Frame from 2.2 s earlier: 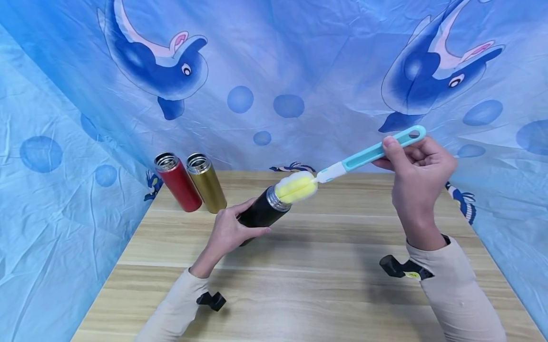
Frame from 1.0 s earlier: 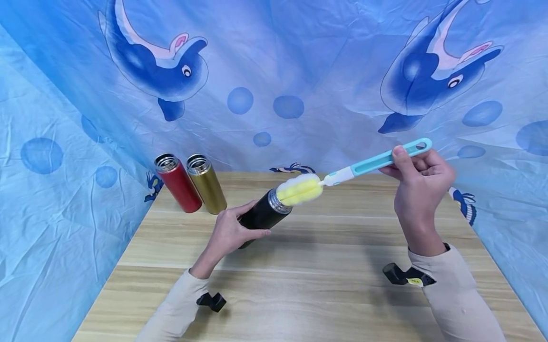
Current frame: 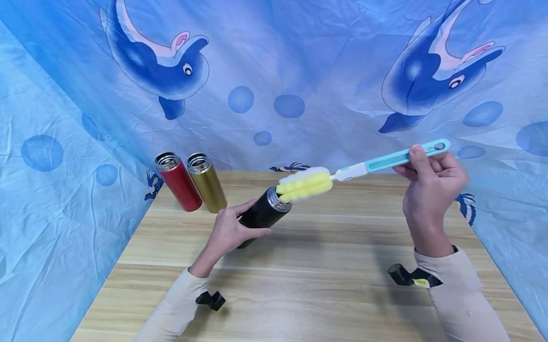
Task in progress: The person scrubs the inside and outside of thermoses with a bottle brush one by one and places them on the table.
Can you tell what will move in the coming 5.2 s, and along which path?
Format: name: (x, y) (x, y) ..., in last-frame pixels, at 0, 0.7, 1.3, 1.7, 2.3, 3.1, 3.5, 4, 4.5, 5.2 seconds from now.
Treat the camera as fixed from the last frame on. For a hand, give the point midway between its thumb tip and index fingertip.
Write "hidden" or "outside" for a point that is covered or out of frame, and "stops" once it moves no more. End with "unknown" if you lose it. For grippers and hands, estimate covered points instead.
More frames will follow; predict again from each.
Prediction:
yellow sponge bottle brush with turquoise handle: (362, 169) (353, 176) (350, 174) (346, 169) (352, 160) (352, 160) (355, 164) (362, 167) (363, 171) (366, 178)
right hand: (414, 146) (405, 149) (398, 149) (394, 145) (400, 142) (397, 143) (399, 147) (405, 150) (407, 152) (412, 151)

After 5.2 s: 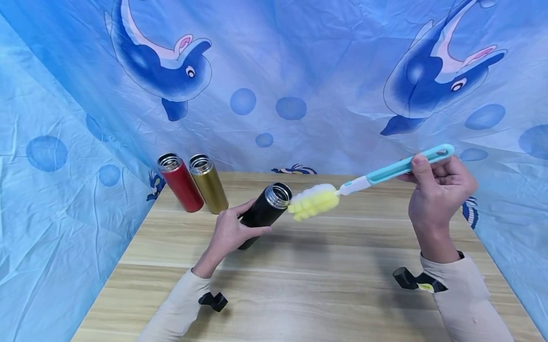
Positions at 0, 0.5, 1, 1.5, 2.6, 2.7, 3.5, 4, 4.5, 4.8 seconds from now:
black thermos: (260, 214) (261, 214) (258, 218) (259, 220) (263, 227) (265, 227) (272, 230) (271, 231) (270, 226) (269, 222)
yellow sponge bottle brush with turquoise handle: (367, 181) (360, 183) (353, 178) (345, 176) (359, 172) (360, 172) (339, 174) (331, 176) (328, 184) (326, 190)
right hand: (414, 154) (409, 157) (405, 157) (396, 159) (411, 158) (411, 158) (388, 161) (375, 166) (371, 174) (369, 179)

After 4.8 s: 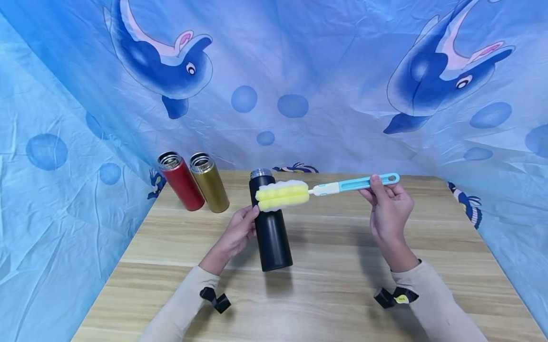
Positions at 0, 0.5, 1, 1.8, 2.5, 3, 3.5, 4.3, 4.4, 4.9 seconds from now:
black thermos: (271, 221) (268, 215) (266, 208) (265, 210) (264, 214) (268, 218) (269, 220) (271, 227) stops
yellow sponge bottle brush with turquoise handle: (328, 189) (326, 198) (323, 210) (324, 222) (325, 219) (327, 216) (328, 218) (332, 206) (333, 205) (330, 193)
left hand: (258, 209) (255, 203) (253, 199) (253, 199) (257, 207) (259, 208) (257, 214) stops
right hand: (372, 178) (369, 187) (365, 195) (365, 201) (366, 199) (368, 199) (368, 200) (374, 194) (374, 192) (373, 183)

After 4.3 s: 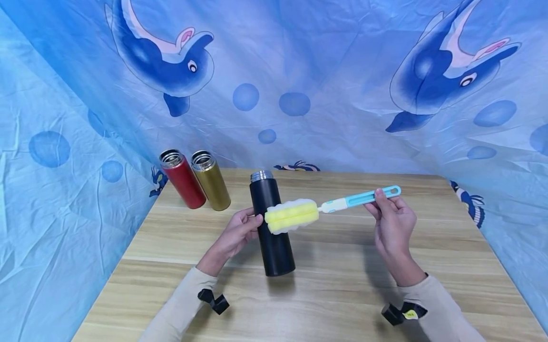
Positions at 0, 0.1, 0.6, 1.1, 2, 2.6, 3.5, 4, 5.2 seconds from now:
black thermos: (272, 225) (273, 227) (272, 226) (271, 228) (271, 226) (271, 224) (268, 218) stops
yellow sponge bottle brush with turquoise handle: (334, 205) (335, 204) (332, 192) (332, 181) (330, 184) (330, 190) (330, 207) (329, 219) (331, 225)
left hand: (262, 213) (262, 214) (262, 213) (262, 211) (262, 211) (260, 213) (256, 208) stops
right hand: (376, 193) (376, 191) (375, 182) (375, 174) (373, 177) (373, 183) (372, 195) (371, 203) (372, 206)

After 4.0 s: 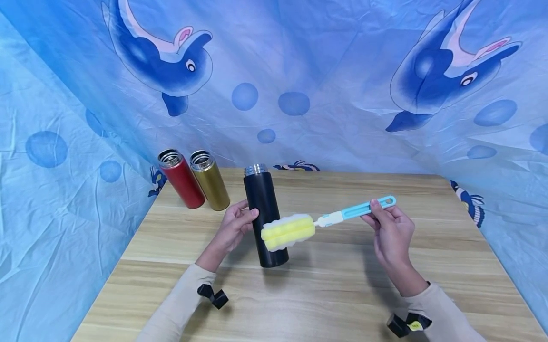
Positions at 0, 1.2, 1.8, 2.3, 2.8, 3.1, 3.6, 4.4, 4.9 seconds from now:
black thermos: (265, 216) (265, 218) (267, 220) (270, 222) (271, 225) (271, 228) (271, 228) (272, 230) (269, 227)
yellow sponge bottle brush with turquoise handle: (329, 219) (331, 225) (332, 223) (333, 222) (335, 212) (336, 206) (333, 197) (329, 183) (325, 189)
left hand: (254, 206) (256, 209) (260, 213) (261, 216) (261, 216) (262, 218) (262, 218) (264, 219) (260, 216)
right hand: (370, 203) (372, 206) (374, 206) (374, 204) (377, 199) (378, 194) (375, 186) (375, 176) (367, 181)

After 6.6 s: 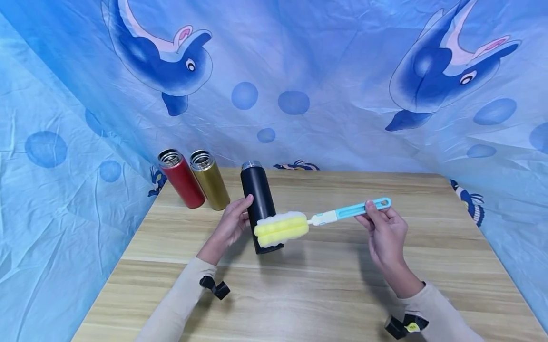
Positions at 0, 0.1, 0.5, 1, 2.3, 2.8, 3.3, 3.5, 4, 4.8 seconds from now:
black thermos: (260, 207) (260, 205) (259, 202) (258, 201) (257, 201) (258, 201) (256, 196) (253, 195) (248, 188) (243, 180)
yellow sponge bottle brush with turquoise handle: (324, 219) (324, 219) (327, 232) (327, 233) (325, 237) (333, 236) (335, 237) (344, 235) (369, 222) (398, 207)
left hand: (249, 198) (249, 196) (247, 192) (245, 191) (244, 191) (245, 191) (243, 189) (242, 187) (239, 184) (236, 179)
right hand: (366, 203) (366, 205) (369, 213) (368, 216) (365, 222) (373, 223) (378, 224) (388, 223) (414, 218) (440, 215)

